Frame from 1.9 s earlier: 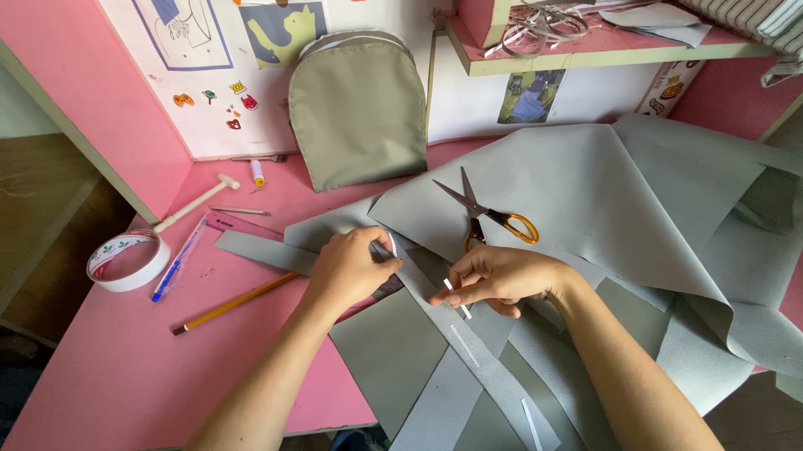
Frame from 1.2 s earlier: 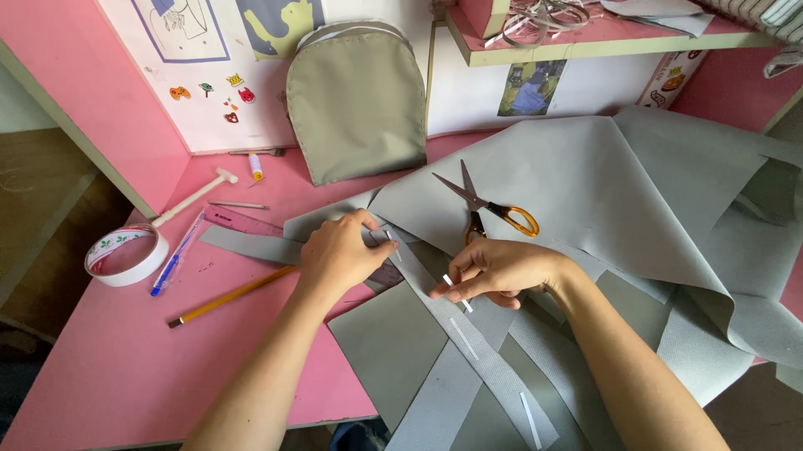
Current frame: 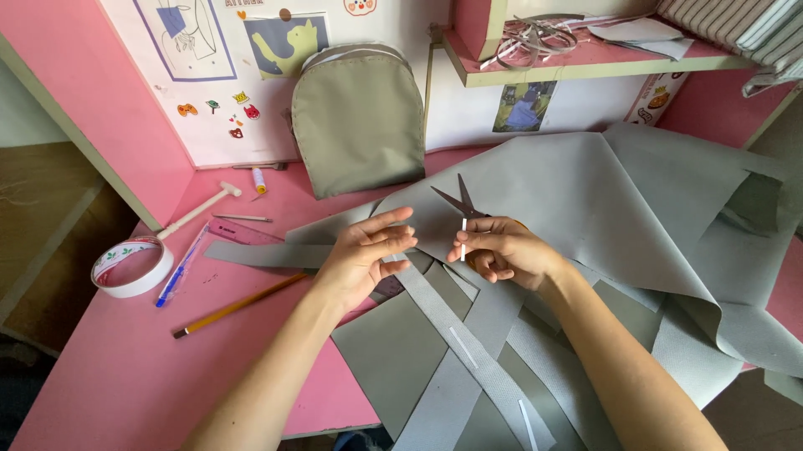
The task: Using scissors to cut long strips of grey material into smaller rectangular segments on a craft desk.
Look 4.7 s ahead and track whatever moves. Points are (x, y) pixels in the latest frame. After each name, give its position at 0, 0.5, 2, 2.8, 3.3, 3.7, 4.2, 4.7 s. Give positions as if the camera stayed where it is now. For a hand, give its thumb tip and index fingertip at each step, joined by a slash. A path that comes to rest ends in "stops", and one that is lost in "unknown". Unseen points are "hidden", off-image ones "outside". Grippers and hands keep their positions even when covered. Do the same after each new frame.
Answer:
small white tape piece: (463, 239) (463, 246) (508, 82) (521, 182) (521, 182) (521, 182) (521, 182) (514, 188)
left hand: (407, 237)/(408, 212) (401, 225)/(407, 213) (503, 87)/(514, 69) (495, 11)/(536, 11) (491, 16)/(524, 17) (493, 18)/(533, 12) (503, 11)/outside (501, 193)/(514, 180)
right hand: (456, 236)/(461, 246) (454, 240)/(458, 249) (464, 217)/(465, 219) (463, 217)/(465, 222) (457, 227)/(459, 231) stops

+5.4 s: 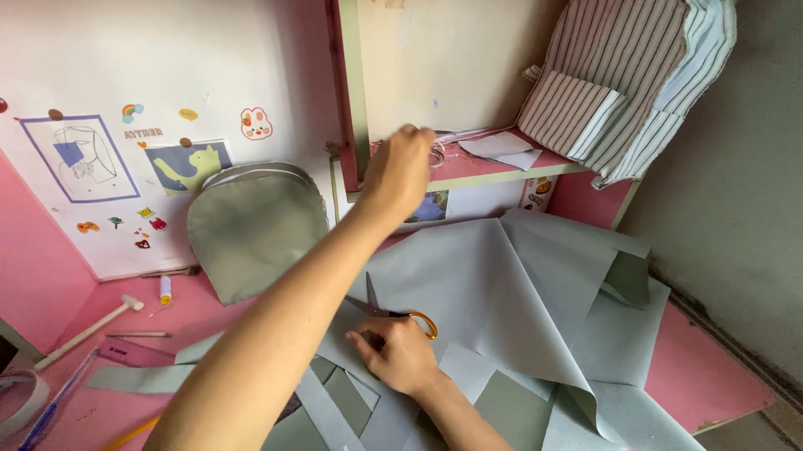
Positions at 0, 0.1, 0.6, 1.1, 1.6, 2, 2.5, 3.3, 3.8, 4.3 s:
grey strip with tape pieces: (326, 413) (326, 413) (326, 413) (326, 413) (326, 413) (326, 413) (309, 435) (304, 439) outside outside
left hand: (396, 158)/(419, 160) (372, 153)/(393, 155) (398, 188)/(398, 180) (456, 181)/(397, 185) (390, 152)/(404, 168) (289, 341)/(296, 329) (291, 361)/(286, 347) (287, 362)/(291, 351) (278, 366)/(290, 360) (281, 368)/(288, 360)
right hand: (352, 336)/(356, 341) (352, 334)/(358, 342) (353, 334)/(361, 342) (354, 339)/(360, 347) (354, 336)/(363, 347) (358, 331)/(364, 331) (348, 323)/(349, 320) (306, 364)/(304, 371) stops

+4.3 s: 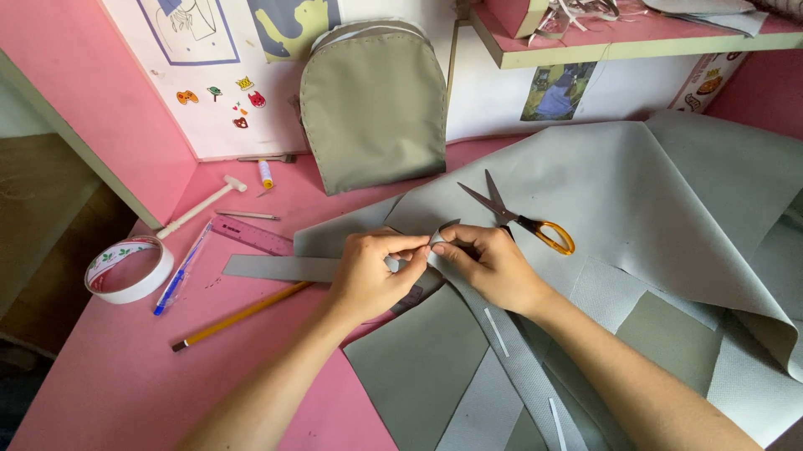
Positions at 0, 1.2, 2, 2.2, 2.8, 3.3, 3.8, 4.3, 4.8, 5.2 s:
grey strip with tape pieces: (496, 332) (491, 323) (482, 315) (481, 310) (416, 232) (449, 250) (439, 253) (442, 252) (443, 234) (436, 232)
white tape backing scraps: hidden (363, 237) (415, 275) (411, 271) (356, 231) (391, 259) (393, 263) (383, 252) hidden hidden
left hand: (424, 249)/(433, 241) (333, 197)/(337, 216) (459, 282)/(464, 279) (457, 281)/(460, 278) (392, 212)/(390, 218) (424, 252)/(439, 240) (418, 256)/(431, 257) (424, 252)/(436, 246) (430, 237)/(436, 246) (435, 239)/(432, 239)
right hand: (440, 248)/(437, 256) (446, 231)/(441, 242) (457, 210)/(450, 211) (452, 214)/(448, 212) (434, 259)/(430, 256) (437, 249)/(435, 250) (435, 254)/(429, 260) (437, 259)/(432, 263) (438, 248)/(440, 250) (435, 252)/(437, 256)

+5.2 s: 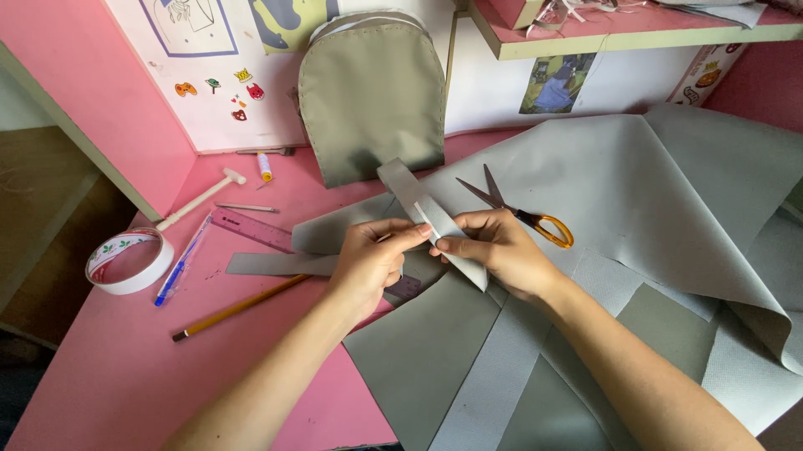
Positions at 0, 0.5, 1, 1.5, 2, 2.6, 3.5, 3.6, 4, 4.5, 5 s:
grey strip with tape pieces: (433, 219) (431, 220) (436, 222) (442, 230) (440, 234) (438, 236) (449, 206) (452, 204) (452, 199) (451, 205) (451, 207)
white tape backing scraps: hidden hidden hidden (390, 248) (389, 248) (387, 249) (372, 238) (370, 236) hidden hidden hidden
left hand: (433, 230)/(430, 230) (427, 226)/(423, 228) (433, 230)/(428, 232) (425, 231)/(429, 235) (419, 236)/(430, 243) (417, 241)/(427, 245) (347, 199)/(345, 217) (359, 198)/(355, 221) (383, 208)/(383, 222) (439, 235)/(436, 234) (428, 240)/(435, 239)
right hand: (433, 243)/(435, 247) (433, 247)/(434, 247) (437, 248)/(435, 250) (439, 243)/(433, 241) (437, 251)/(431, 254) (437, 252)/(431, 255) (448, 222)/(448, 217) (451, 221)/(451, 213) (447, 227)/(446, 217) (445, 237)/(443, 223) (446, 232)/(439, 221)

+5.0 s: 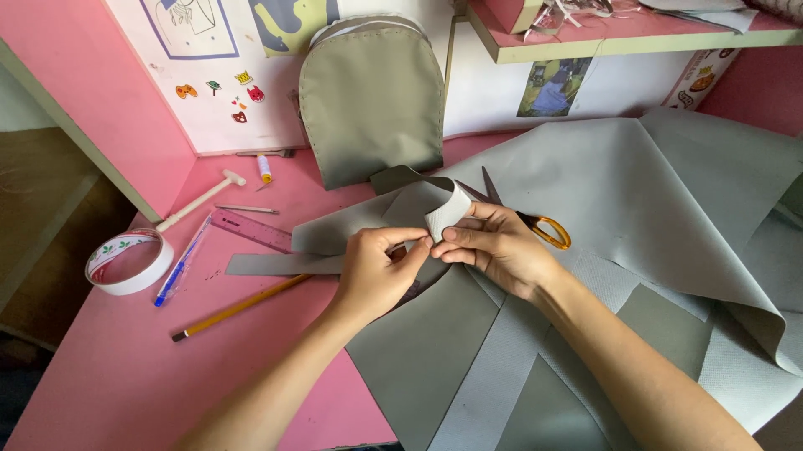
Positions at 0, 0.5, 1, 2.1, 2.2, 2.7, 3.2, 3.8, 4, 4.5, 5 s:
grey strip with tape pieces: (449, 208) (446, 210) (448, 210) (444, 214) (444, 211) (445, 210) (444, 211) (453, 202) (450, 202) (442, 214) (433, 195)
white tape backing scraps: hidden hidden hidden hidden hidden hidden hidden (394, 220) (366, 226) (372, 306) hidden
left hand: (427, 241)/(433, 240) (427, 245)/(433, 241) (431, 243)/(438, 234) (437, 245)/(432, 250) (436, 246)/(431, 247) (426, 236)/(415, 232) (429, 241)/(434, 238) (375, 217)/(383, 221) (356, 213)/(357, 216) (437, 249)/(429, 268) (595, 137)/(591, 171)
right hand: (444, 233)/(437, 222) (444, 235)/(441, 228) (450, 231)/(446, 224) (445, 234)/(442, 210) (450, 229)/(442, 208) (450, 231)/(446, 220) (444, 233)/(444, 227) (457, 217)/(456, 211) (457, 219)/(457, 208) (456, 224)/(453, 211) (458, 232)/(460, 228)

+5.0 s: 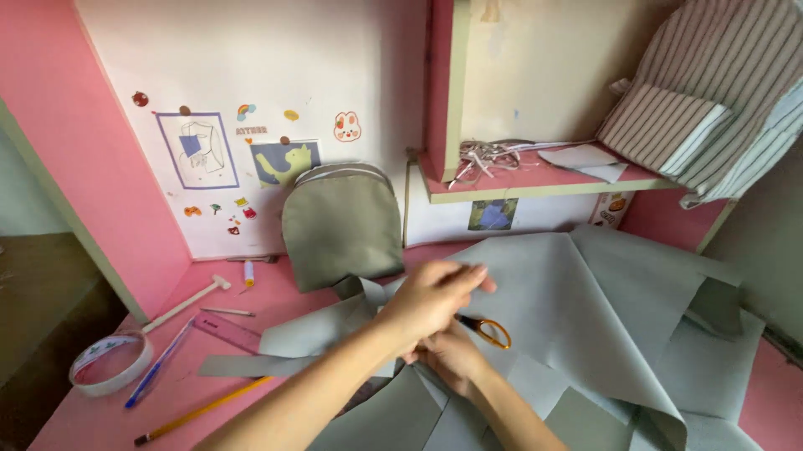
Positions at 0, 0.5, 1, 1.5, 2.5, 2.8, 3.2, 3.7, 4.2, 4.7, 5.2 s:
grey strip with tape pieces: (383, 307) (390, 375) (394, 336) (391, 352) (358, 409) (374, 403) (380, 409) (404, 401) (392, 401) (385, 400) (386, 410)
plain grey strip: (261, 366) (261, 366) (261, 366) (261, 366) (261, 366) (261, 366) (261, 366) (324, 363) (325, 367) (325, 390) (337, 411)
left hand: (483, 269)/(490, 291) (473, 139)/(512, 141) (524, 160)/(524, 137) (374, 317)/(376, 363) (335, 303)/(377, 294) (355, 324)/(379, 301) (353, 319)/(377, 296) (336, 380)/(341, 364) (361, 328)/(333, 278) (336, 327)/(327, 278) (381, 330)/(389, 316)
right hand: (404, 339)/(406, 335) (389, 356)/(389, 344) (404, 348)/(400, 331) (406, 363)/(392, 325) (395, 338)/(377, 333) (370, 369)/(367, 365) (412, 325)/(405, 310) (449, 289)/(439, 298) (462, 274)/(425, 299) (463, 280)/(410, 312) (454, 288)/(399, 323)

